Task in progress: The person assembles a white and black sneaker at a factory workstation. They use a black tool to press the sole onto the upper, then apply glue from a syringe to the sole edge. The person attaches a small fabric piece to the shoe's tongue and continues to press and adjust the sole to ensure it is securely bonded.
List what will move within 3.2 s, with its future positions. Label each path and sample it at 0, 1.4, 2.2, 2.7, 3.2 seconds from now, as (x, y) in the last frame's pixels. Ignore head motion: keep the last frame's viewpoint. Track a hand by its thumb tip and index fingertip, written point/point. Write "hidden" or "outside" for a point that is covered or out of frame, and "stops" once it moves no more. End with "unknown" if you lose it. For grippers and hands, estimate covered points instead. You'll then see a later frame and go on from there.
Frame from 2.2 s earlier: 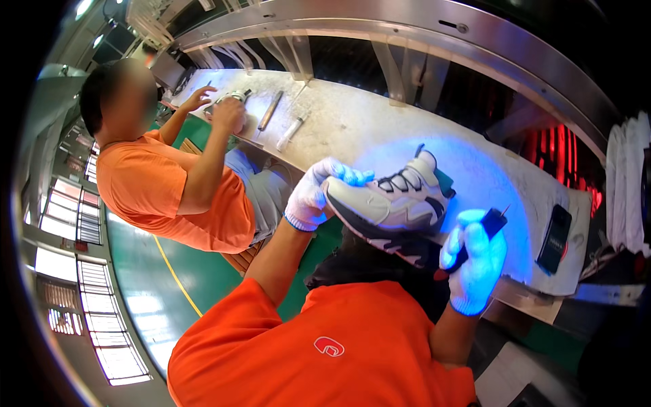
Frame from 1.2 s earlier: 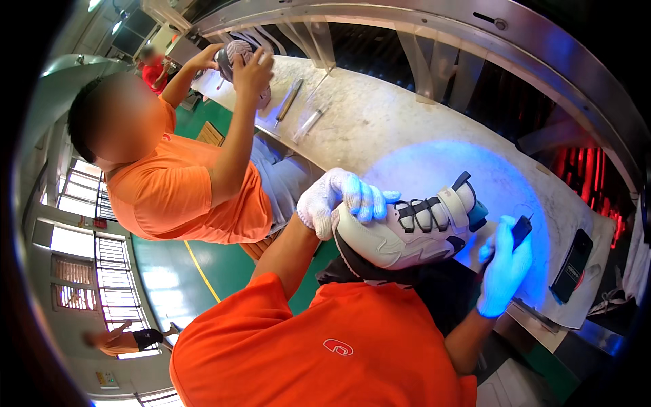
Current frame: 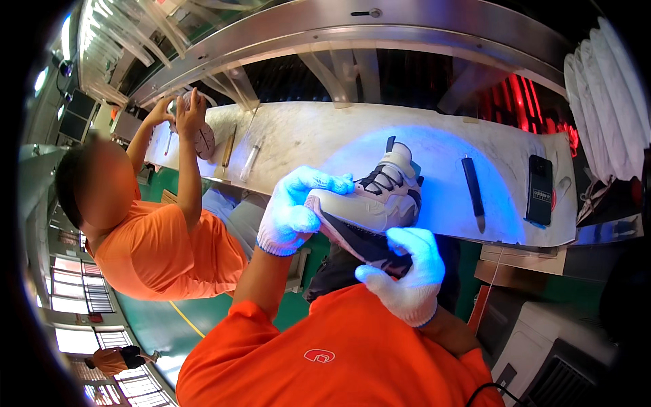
white and black sneaker: (372, 209) (377, 213) (383, 206) (383, 201) (386, 198)
left hand: (323, 219)/(329, 186) (330, 256)/(343, 202) (348, 244)/(349, 201) (343, 248)/(348, 203) (351, 245)/(353, 200)
right hand: (357, 272)/(390, 235) (356, 252)/(392, 211) (351, 258)/(387, 208) (353, 257)/(389, 204) (354, 255)/(392, 200)

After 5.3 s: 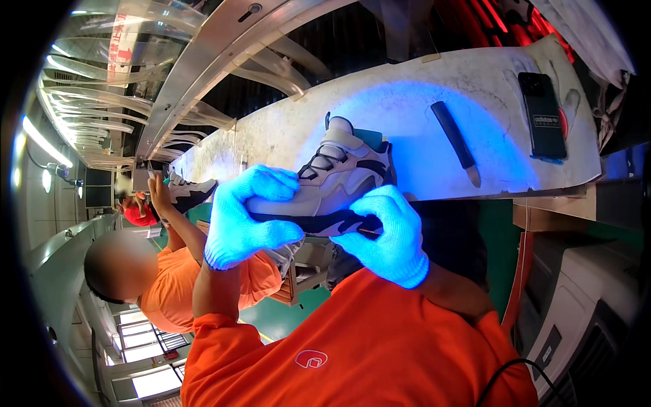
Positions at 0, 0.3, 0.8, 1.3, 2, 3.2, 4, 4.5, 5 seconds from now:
white and black sneaker: (331, 188) (330, 182) (328, 172) (334, 180) (341, 172) (364, 170) (343, 177) (342, 178) (340, 185)
left hand: (299, 238)/(288, 199) (292, 235)/(283, 195) (313, 208)/(306, 164) (328, 224)/(350, 170) (324, 215)/(353, 163) (313, 216)/(361, 169) (302, 208)/(322, 152) (330, 209)/(325, 176) (327, 214)/(331, 174)
right hand: (338, 235)/(357, 210) (337, 228)/(354, 197) (321, 218)/(333, 172) (326, 227)/(345, 179) (351, 216)/(370, 195) (350, 241)/(372, 230) (348, 222)/(375, 200) (343, 226)/(368, 204) (356, 230)/(366, 205)

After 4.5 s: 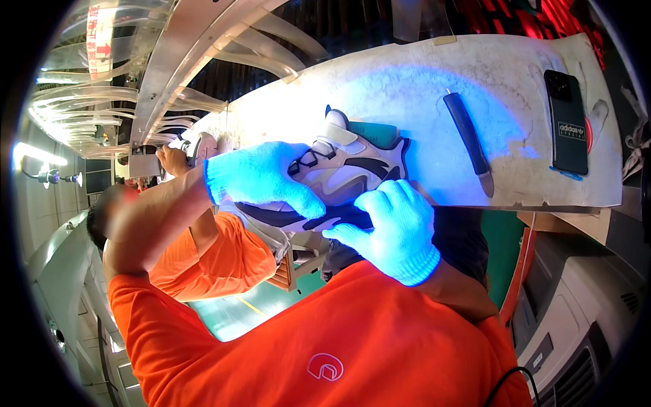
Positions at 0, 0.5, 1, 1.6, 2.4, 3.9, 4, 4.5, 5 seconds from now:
white and black sneaker: (334, 181) (332, 188) (334, 186) (337, 183) (323, 202) (304, 247) (298, 244) (338, 242) (370, 249)
left hand: (319, 219)/(316, 176) (316, 223)/(322, 174) (322, 225)/(319, 169) (327, 220)/(316, 165) (292, 216)/(323, 175) (319, 319)/(297, 289) (314, 318)/(291, 294) (324, 324)/(321, 318) (365, 341)/(348, 318)
right hand: (335, 234)/(363, 211) (350, 236)/(360, 213) (352, 229)/(366, 199) (350, 227)/(366, 191) (354, 236)/(359, 193) (270, 319)/(284, 268) (261, 317)/(280, 267) (309, 339)/(319, 280) (366, 349)/(373, 306)

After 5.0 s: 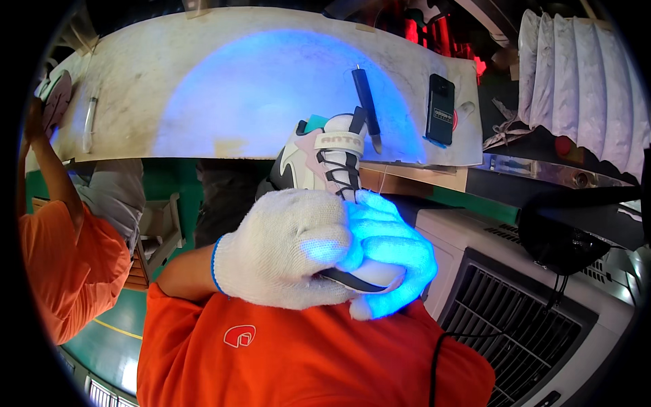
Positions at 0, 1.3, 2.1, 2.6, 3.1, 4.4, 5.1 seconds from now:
white and black sneaker: (328, 188) (313, 183) (309, 121) (305, 131) (313, 131) (296, 107) (376, 110)
left hand: (346, 286)/(339, 262) (310, 260)/(297, 235) (341, 187)/(348, 148) (272, 175)/(269, 132) (292, 170)/(297, 138) (244, 134)/(290, 52) (319, 164)/(335, 56)
right hand: (339, 298)/(347, 244) (322, 280)/(350, 214) (355, 190)/(356, 150) (330, 182)/(347, 134) (334, 186)/(351, 136) (378, 71)/(335, 73) (411, 175)/(403, 50)

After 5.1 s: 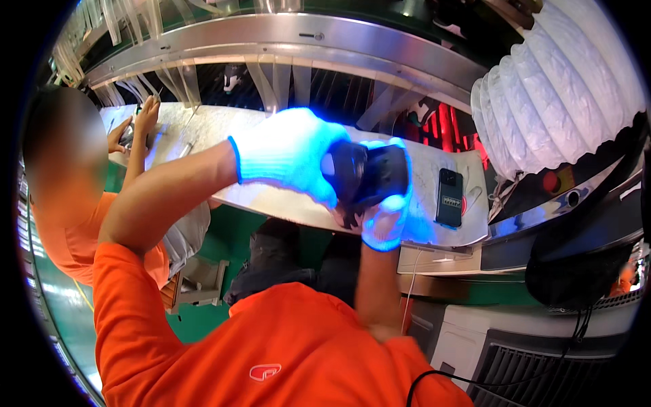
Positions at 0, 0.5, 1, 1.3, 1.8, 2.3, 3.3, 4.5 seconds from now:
white and black sneaker: (363, 178) (355, 189) (365, 198) (355, 194) (366, 196) (396, 209) (364, 237) (282, 189)
black pressing tool: (381, 183) (381, 183) (381, 183) (381, 183) (381, 183) (381, 183) (381, 183) (344, 176)
left hand: (325, 205)/(341, 149) (324, 217)/(340, 157) (322, 218)/(337, 160) (319, 219)/(331, 161) (333, 217)/(340, 169) (360, 220)/(369, 189) (355, 288)/(357, 255) (259, 238)/(268, 150)
right hand: (380, 211)/(388, 144) (370, 262)/(404, 154) (369, 247)/(392, 167) (349, 245)/(379, 164) (359, 251)/(387, 161) (423, 214)/(427, 158) (407, 254)/(395, 229) (369, 145)/(356, 155)

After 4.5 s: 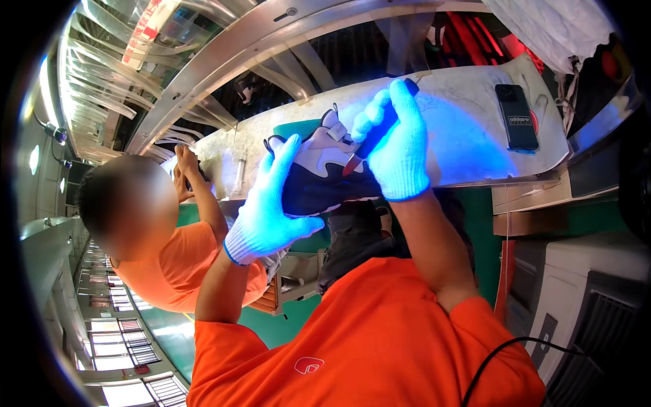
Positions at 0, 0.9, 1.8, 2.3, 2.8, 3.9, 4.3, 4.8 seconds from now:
white and black sneaker: (323, 168) (319, 164) (321, 171) (314, 174) (319, 178) (347, 161) (359, 158) (357, 154)
black pressing tool: (378, 130) (379, 131) (377, 149) (366, 140) (352, 146) (400, 113) (399, 110) (403, 121)
left hand: (319, 224)/(294, 137) (327, 214)/(310, 139) (323, 219)/(304, 157) (321, 223)/(297, 160) (313, 200)/(289, 152) (313, 194)/(302, 162) (359, 191)/(342, 117) (364, 189)/(360, 122)
right hand: (393, 86)/(382, 104) (402, 93)/(378, 119) (396, 98)/(379, 120) (363, 101)/(359, 122) (329, 126)/(329, 137) (377, 124)/(379, 121) (374, 111)/(382, 111) (408, 72)/(391, 97)

